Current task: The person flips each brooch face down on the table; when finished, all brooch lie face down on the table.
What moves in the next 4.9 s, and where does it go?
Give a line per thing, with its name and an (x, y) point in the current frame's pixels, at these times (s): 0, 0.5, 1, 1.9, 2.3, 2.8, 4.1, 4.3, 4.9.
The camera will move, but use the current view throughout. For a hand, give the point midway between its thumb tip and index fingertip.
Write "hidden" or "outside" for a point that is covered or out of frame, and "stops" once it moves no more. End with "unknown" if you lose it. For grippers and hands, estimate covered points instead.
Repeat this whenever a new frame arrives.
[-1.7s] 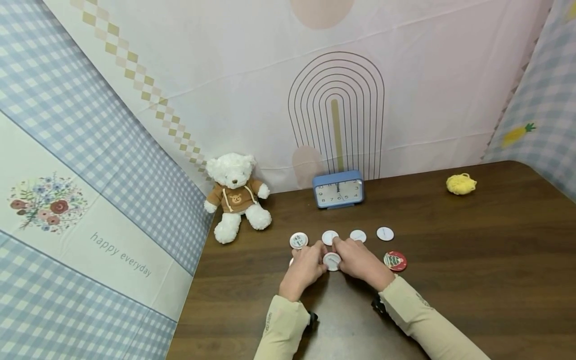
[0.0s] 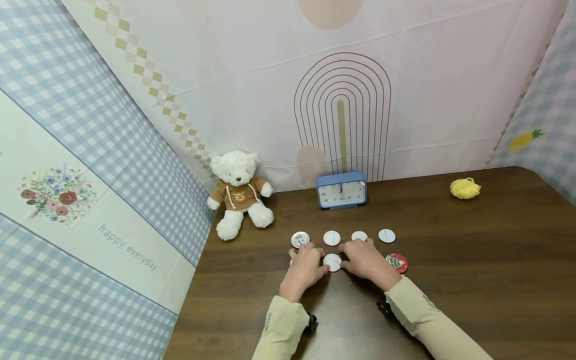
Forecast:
left hand: (328, 265) (338, 262) (352, 265) (363, 269) (363, 268) (361, 270) (353, 265) (357, 269) (359, 271)
right hand: (342, 261) (354, 259) (368, 261) (376, 276) (374, 274) (371, 276) (374, 264) (374, 268) (373, 269)

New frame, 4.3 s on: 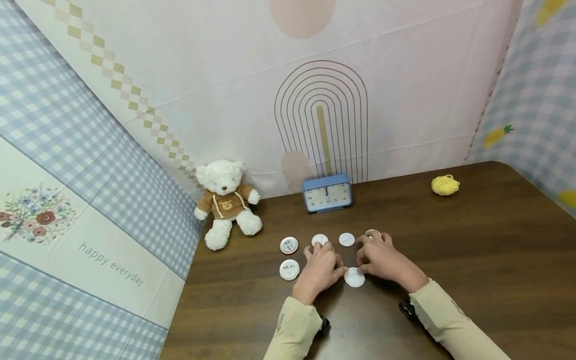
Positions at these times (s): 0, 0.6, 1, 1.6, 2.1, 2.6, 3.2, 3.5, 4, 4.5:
left hand: (345, 271) (348, 272) (349, 265) (371, 263) (379, 264) (380, 265) (379, 264) (378, 263) (378, 261) (374, 264)
right hand: (361, 268) (361, 269) (362, 265) (379, 261) (388, 264) (388, 264) (385, 263) (385, 264) (379, 262) (385, 262)

